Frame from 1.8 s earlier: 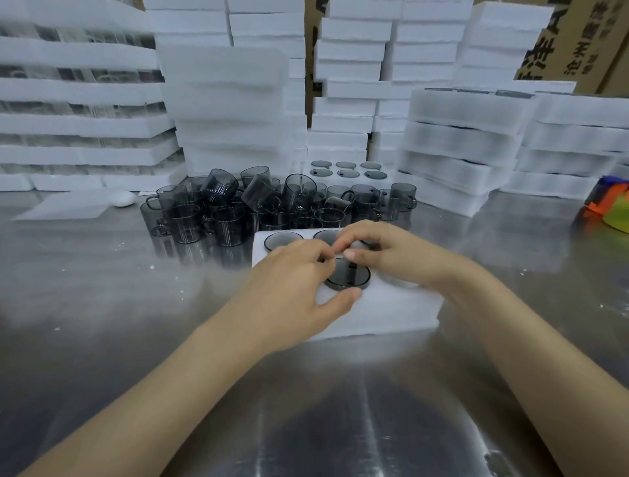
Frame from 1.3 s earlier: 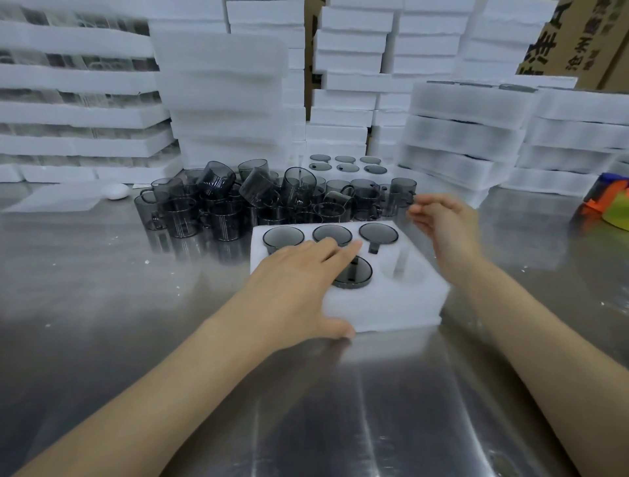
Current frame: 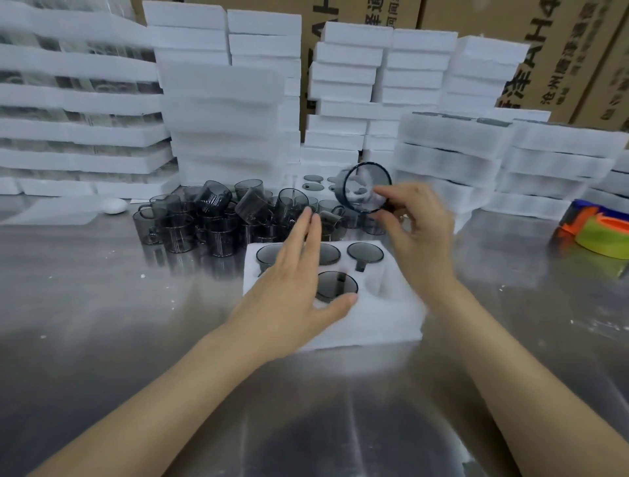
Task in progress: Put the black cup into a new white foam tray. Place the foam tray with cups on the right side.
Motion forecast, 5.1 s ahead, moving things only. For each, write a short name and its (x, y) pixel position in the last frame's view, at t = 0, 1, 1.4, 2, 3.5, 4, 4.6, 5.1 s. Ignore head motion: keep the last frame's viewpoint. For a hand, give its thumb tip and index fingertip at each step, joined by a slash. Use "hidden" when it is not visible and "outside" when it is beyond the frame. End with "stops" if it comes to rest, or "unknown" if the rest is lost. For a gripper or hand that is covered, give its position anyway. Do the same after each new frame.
white foam tray: (336, 295) (336, 295) (336, 295) (336, 295) (347, 148) (329, 156) (334, 176) (334, 176)
white foam tray: (222, 84) (222, 84) (222, 84) (222, 84) (222, 84) (222, 84) (222, 84) (210, 43)
black glass cup: (362, 188) (364, 219) (388, 273) (388, 276) hidden hidden hidden hidden
left hand: (359, 297)/(324, 210) (344, 296)/(336, 220) (336, 287)/(339, 230) (298, 248)/(312, 218) (259, 249)/(244, 286) (260, 249)/(242, 285) (262, 250)/(242, 284) (256, 245)/(241, 283)
right hand: (378, 209)/(377, 186) (336, 234)/(359, 190) (378, 285)/(362, 251) (364, 228)/(342, 217) (361, 162)/(355, 137) (341, 164)/(332, 150) (281, 96)/(267, 55) (237, 65)/(231, 16)

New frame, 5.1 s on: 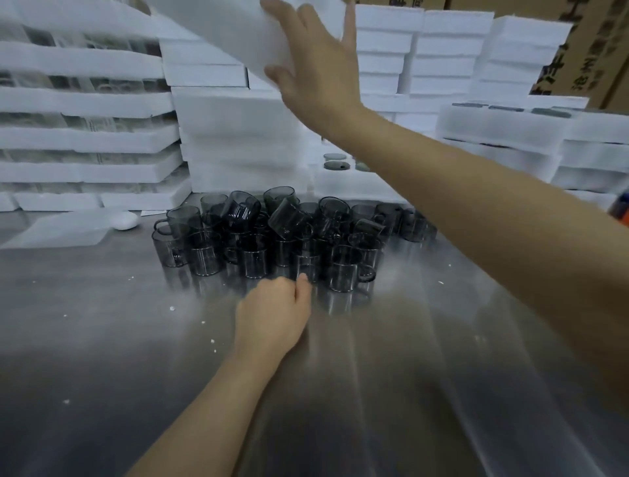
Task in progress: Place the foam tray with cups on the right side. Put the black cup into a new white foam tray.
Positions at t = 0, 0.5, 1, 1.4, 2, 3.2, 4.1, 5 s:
white foam tray: (246, 30) (378, 373) (372, 359) (365, 376) (370, 374) (423, 333) (426, 335) (417, 323)
black glass cup: (343, 269) (343, 269) (343, 269) (343, 269) (472, 189) (348, 292) (353, 305) (367, 300)
left hand: (301, 266)/(289, 313) (229, 256)/(251, 272) (277, 271)/(296, 267) (303, 300)/(314, 283) (293, 299)/(305, 281) (299, 251)/(326, 261) (329, 261)/(334, 250) (320, 270)/(326, 253)
right hand: (279, 55)/outside (451, 431)/(419, 383) (443, 254)/(432, 243) (374, 289)/(348, 250) (472, 199)/(493, 198) (349, 288)/(330, 250) (349, 286)/(328, 273) (452, 253)/(446, 263)

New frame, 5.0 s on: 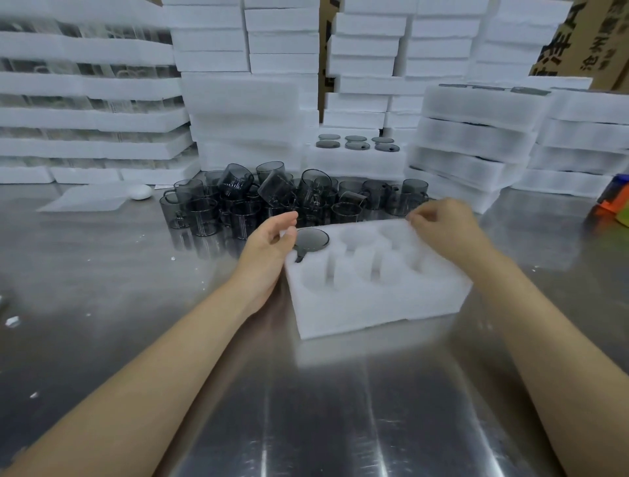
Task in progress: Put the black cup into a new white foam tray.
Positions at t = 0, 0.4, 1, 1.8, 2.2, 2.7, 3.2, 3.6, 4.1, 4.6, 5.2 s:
white foam tray: (375, 275) (364, 280) (334, 290) (371, 277) (371, 277) (373, 277) (372, 271) (370, 273) (370, 273) (371, 271) (375, 272)
black glass cup: (345, 213) (345, 213) (352, 214) (330, 209) (330, 213) (364, 184) (370, 196) (357, 226) (356, 232) stops
left hand: (294, 228)/(300, 214) (287, 233)/(285, 216) (267, 234)/(270, 209) (308, 232)/(303, 196) (317, 237)/(312, 205) (324, 266)/(293, 204) (310, 270)/(302, 216) (314, 268)/(305, 219) (314, 267)/(306, 219) stops
right hand: (416, 219)/(412, 229) (406, 212)/(401, 206) (360, 232)/(357, 220) (343, 228)/(340, 228) (333, 234)/(332, 207) (353, 205)/(373, 145) (373, 211)/(363, 182) (360, 230)/(335, 206) (346, 245)/(329, 208) (342, 250)/(331, 229) (446, 212)/(444, 195)

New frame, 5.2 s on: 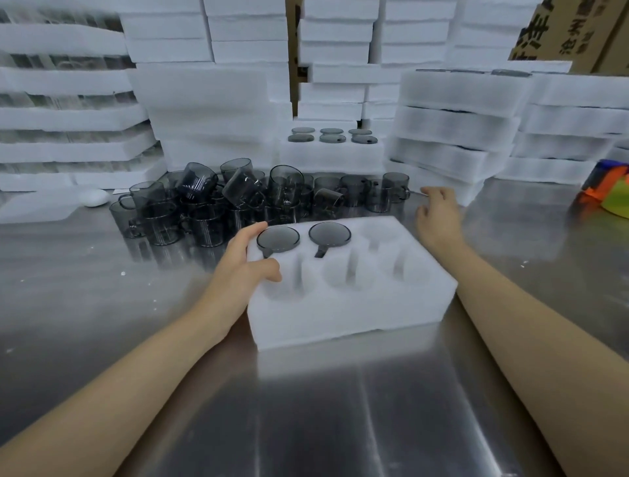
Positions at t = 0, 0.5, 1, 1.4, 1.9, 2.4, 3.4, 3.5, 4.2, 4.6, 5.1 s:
black glass cup: (395, 187) (391, 186) (427, 198) (352, 181) (351, 194) (384, 216) (379, 230) stops
black glass cup: (378, 198) (378, 198) (378, 198) (378, 198) (378, 198) (378, 198) (378, 198) (378, 198) (378, 198) (373, 198) (414, 188)
right hand: (428, 207)/(425, 189) (404, 194)/(404, 186) (438, 190)/(432, 198) (337, 210)/(364, 142) (329, 223)/(352, 168) (362, 221)/(375, 194) (362, 228)/(363, 207) (362, 232)/(364, 209) (412, 211)/(401, 196) (377, 200)/(384, 182) (413, 204)/(422, 202)

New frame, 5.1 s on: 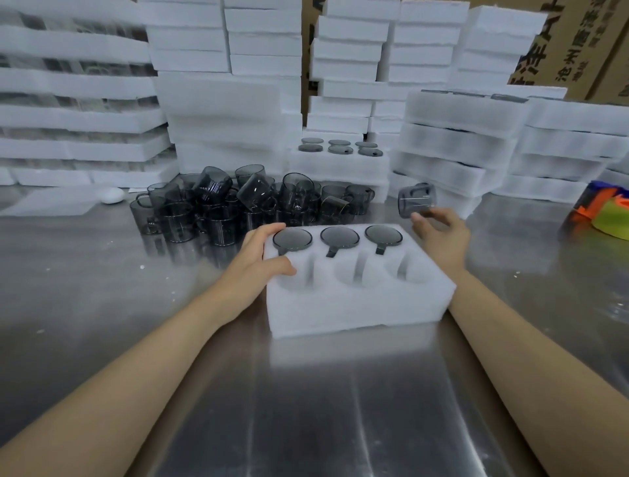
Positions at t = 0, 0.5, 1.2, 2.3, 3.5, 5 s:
black glass cup: (417, 200) (355, 174) (306, 236) (297, 272) stops
left hand: (295, 269)/(295, 225) (296, 269)/(294, 226) (298, 265)/(294, 225) (292, 240)/(295, 221) (284, 245)/(288, 220) (283, 244)/(289, 221)
right hand: (415, 214)/(423, 213) (349, 205)/(358, 198) (309, 250)/(322, 233) (293, 277)/(305, 290) (390, 219)/(382, 214) (363, 231)/(367, 215)

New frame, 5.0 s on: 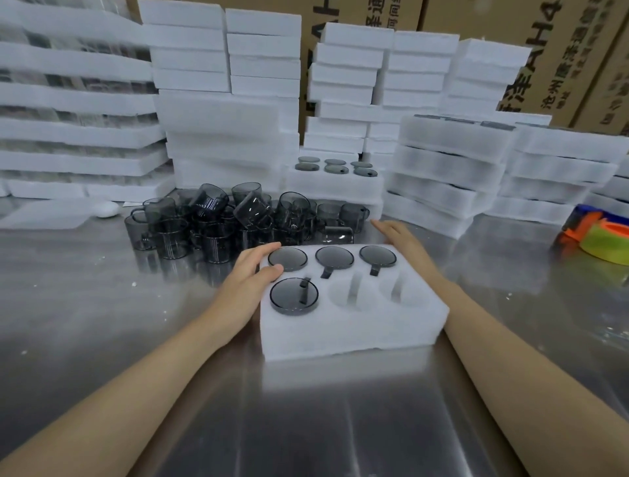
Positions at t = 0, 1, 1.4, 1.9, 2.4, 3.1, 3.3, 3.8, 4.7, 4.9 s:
black glass cup: (337, 234) (373, 209) (434, 227) (376, 256) (370, 251) (368, 264) (347, 282) (352, 299) (352, 303) (355, 306)
right hand: (358, 250)/(362, 234) (374, 229)/(383, 210) (404, 241)/(436, 208) (352, 259)/(356, 210) (361, 266)/(356, 219) (369, 264)/(351, 216) (349, 281)/(323, 256) (365, 296)/(332, 281) (347, 315)/(315, 272) (351, 291)/(319, 270)

